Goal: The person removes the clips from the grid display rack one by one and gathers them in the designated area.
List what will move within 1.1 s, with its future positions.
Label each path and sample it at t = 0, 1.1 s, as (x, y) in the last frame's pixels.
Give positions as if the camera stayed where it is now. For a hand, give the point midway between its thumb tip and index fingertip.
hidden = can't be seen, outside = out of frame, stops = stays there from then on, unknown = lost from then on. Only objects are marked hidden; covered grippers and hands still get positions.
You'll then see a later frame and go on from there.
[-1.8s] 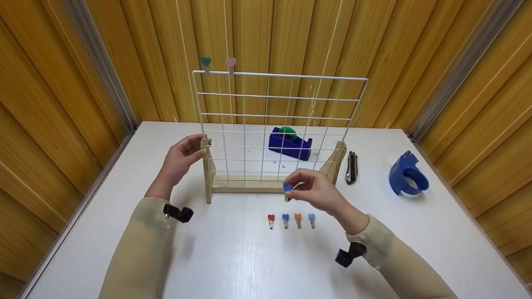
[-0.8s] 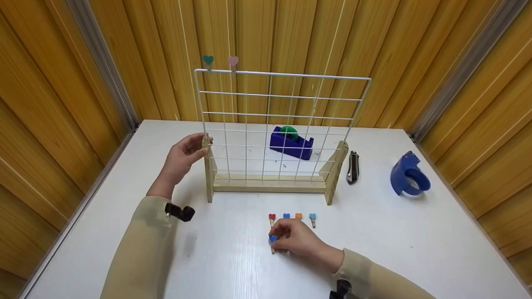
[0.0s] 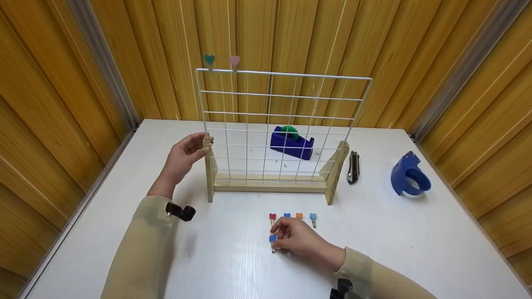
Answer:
right hand: (276, 242) (271, 170)

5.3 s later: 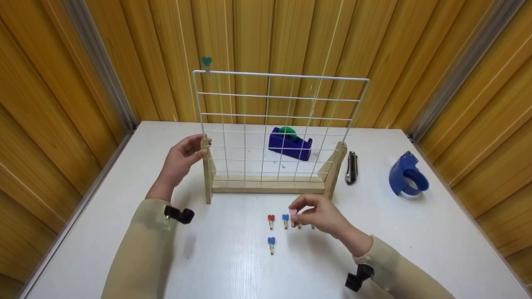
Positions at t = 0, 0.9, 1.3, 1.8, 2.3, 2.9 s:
pink heart-shaped clip: (293, 213) (288, 241) stops
right hand: (295, 217) (291, 245) (290, 245) (290, 245) (294, 236) (281, 191)

